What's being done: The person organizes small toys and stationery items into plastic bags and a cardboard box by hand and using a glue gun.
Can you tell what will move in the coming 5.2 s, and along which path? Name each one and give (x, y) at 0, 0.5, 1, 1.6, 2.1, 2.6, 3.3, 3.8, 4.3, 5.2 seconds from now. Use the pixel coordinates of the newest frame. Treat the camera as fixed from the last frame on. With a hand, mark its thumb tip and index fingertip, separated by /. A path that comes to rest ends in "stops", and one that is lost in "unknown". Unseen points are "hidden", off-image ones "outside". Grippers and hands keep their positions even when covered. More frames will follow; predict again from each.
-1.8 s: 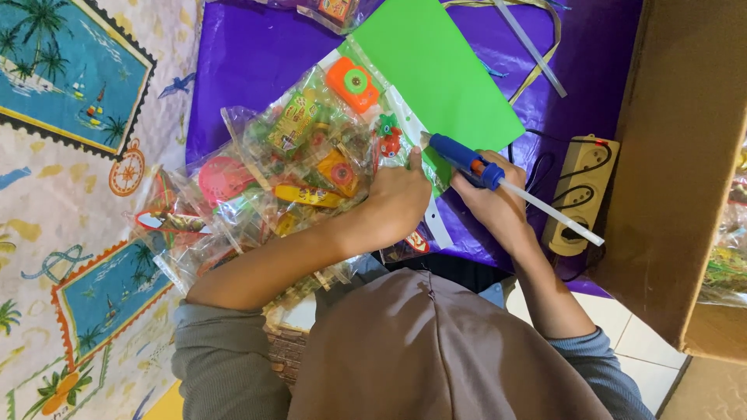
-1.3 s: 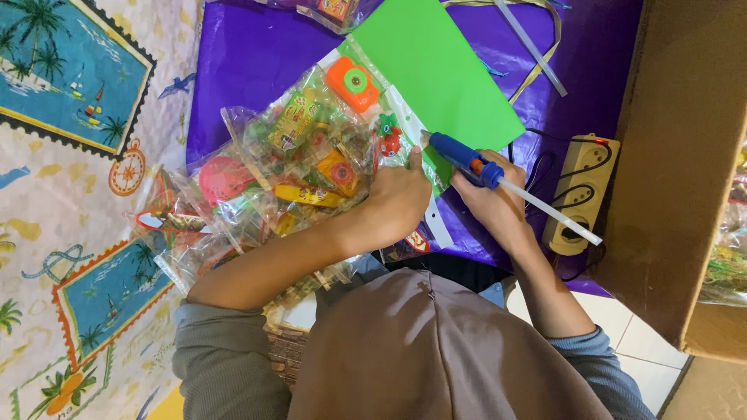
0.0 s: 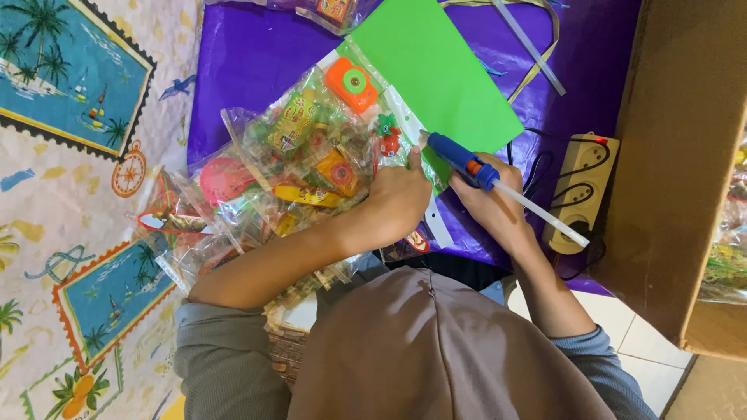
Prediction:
blue hot glue gun: (461, 161) (462, 161) (467, 164) (470, 166) (471, 168) (466, 169) (460, 135) (507, 153) (501, 148) (475, 152)
clear toy packet with white header: (418, 234) (418, 234) (418, 234) (418, 234) (418, 234) (418, 234) (418, 234) (430, 220) (422, 190) (426, 184)
left hand: (406, 202)/(412, 159) (406, 200)/(413, 155) (407, 200)/(412, 161) (408, 201)/(412, 165) (409, 201)/(412, 167) (407, 200)/(413, 172) (409, 198)/(413, 173) (424, 179)/(422, 158) (403, 165)/(414, 137) (415, 151)/(418, 134)
right hand: (458, 172)/(472, 185) (458, 172)/(472, 185) (462, 171)/(474, 187) (464, 177)/(478, 190) (467, 177)/(480, 193) (463, 187)/(477, 187) (469, 165)/(496, 144) (481, 164)/(497, 165) (458, 169)/(479, 155) (461, 166)/(470, 157)

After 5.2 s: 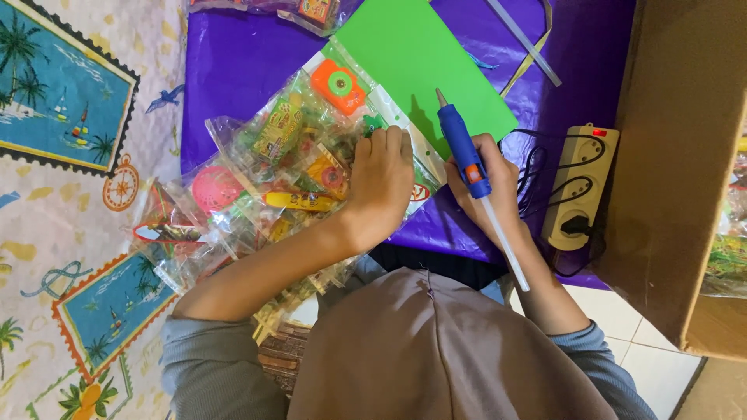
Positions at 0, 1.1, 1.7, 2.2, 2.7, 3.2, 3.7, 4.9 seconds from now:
clear toy packet with white header: (413, 187) (416, 187) (417, 187) (420, 189) (424, 191) (423, 189) (426, 187) (431, 186)
left hand: (401, 152)/(403, 135) (400, 155)/(404, 136) (399, 155)/(405, 141) (402, 147)/(393, 148) (416, 169)/(414, 150) (400, 159)/(406, 171) (411, 159)/(408, 173) (412, 164)/(415, 175)

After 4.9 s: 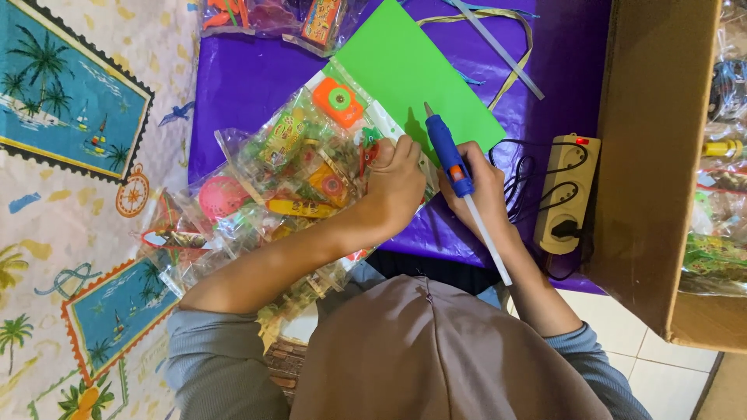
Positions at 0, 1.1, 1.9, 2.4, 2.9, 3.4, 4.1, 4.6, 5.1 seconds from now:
blue hot glue gun: (448, 154) (449, 156) (449, 157) (449, 157) (449, 157) (449, 157) (482, 143) (476, 150) (475, 146)
clear toy packet with white header: (424, 190) (411, 194) (412, 195) (413, 195) (421, 193) (422, 194) (391, 188) stops
left hand: (406, 172)/(409, 181) (406, 167)/(405, 155) (402, 161)/(405, 161) (400, 156)/(406, 162) (401, 163)/(406, 169) (401, 164)/(402, 172) (432, 190)/(412, 168) (437, 193)/(422, 170) (434, 201)/(423, 173)

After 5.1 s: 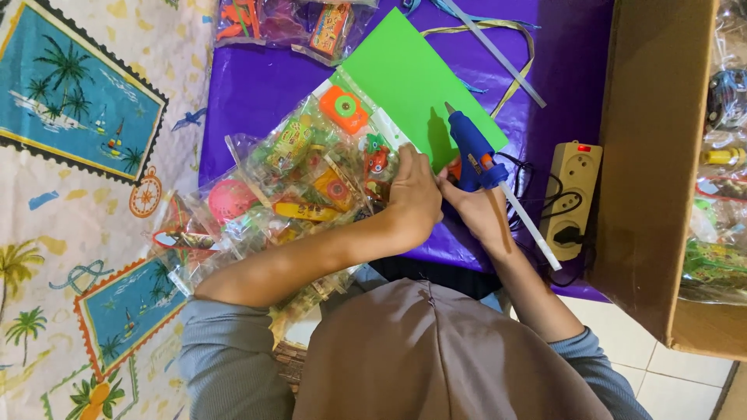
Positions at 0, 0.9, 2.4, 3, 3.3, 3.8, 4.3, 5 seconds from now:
blue hot glue gun: (475, 149) (487, 186) (463, 191) stops
clear toy packet with white header: (389, 192) (407, 184) hidden hidden hidden hidden hidden hidden
left hand: (436, 204)/(426, 177) (427, 191)/(416, 173) (430, 159)/(406, 175) (432, 157)/(405, 175) (432, 158)/(410, 169) stops
right hand: (434, 179)/(442, 167) (470, 184)/(471, 183) (457, 202)/(468, 203) (459, 199)/(473, 206) stops

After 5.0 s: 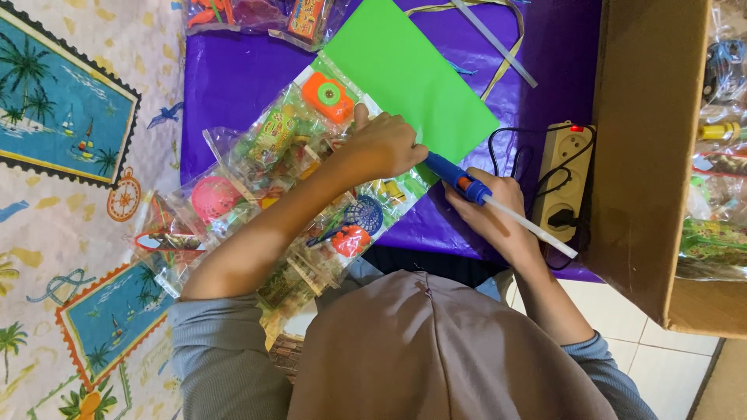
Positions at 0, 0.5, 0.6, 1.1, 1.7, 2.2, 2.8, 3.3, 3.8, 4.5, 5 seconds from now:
blue hot glue gun: (455, 178) (454, 179) (454, 179) (456, 178) (460, 180) (462, 181) (465, 183) (460, 178) (475, 174) (495, 165) (490, 166)
left hand: (419, 149)/(398, 156) (419, 147)/(399, 155) (419, 148)/(399, 156) (420, 148)/(400, 156) (421, 149)/(399, 158) (420, 148)/(400, 157) (419, 148)/(400, 157) (418, 150)/(401, 159) (420, 156)/(403, 162) (436, 187)/(416, 153) (436, 196)/(417, 151)
right hand: (448, 187)/(469, 198) (446, 188)/(465, 196) (446, 189)/(465, 195) (448, 188)/(467, 195) (452, 191)/(471, 198) (455, 193)/(474, 202) (458, 197)/(479, 206) (460, 199)/(479, 206) (473, 198)/(495, 187) (486, 184)/(500, 175) (480, 180)/(493, 178)

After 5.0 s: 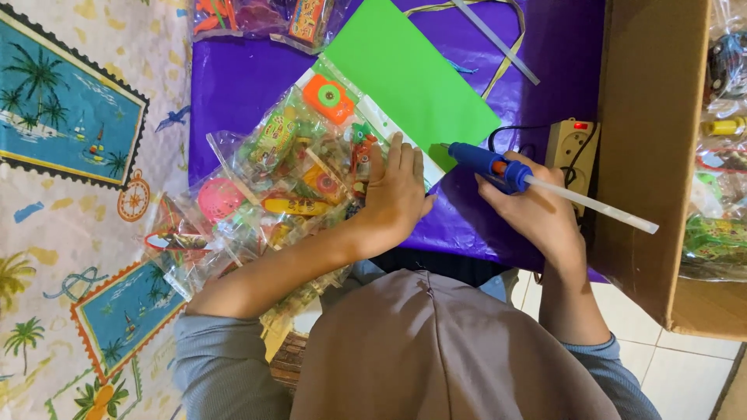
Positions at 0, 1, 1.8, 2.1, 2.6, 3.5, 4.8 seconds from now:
blue hot glue gun: (488, 166) (495, 164) (495, 165) (492, 172) (488, 182) (487, 180) (496, 189)
left hand: (436, 195)/(417, 150) (434, 184)/(424, 152) (434, 192)/(424, 156) (429, 191)/(418, 152) (424, 159)/(421, 161) (428, 169)/(428, 171) (428, 167)/(428, 165)
right hand: (478, 180)/(491, 178) (478, 174)/(495, 180) (481, 177)/(494, 181) (475, 180)/(485, 183) (472, 183)/(478, 187) (475, 187)/(480, 194) (472, 196)/(482, 205)

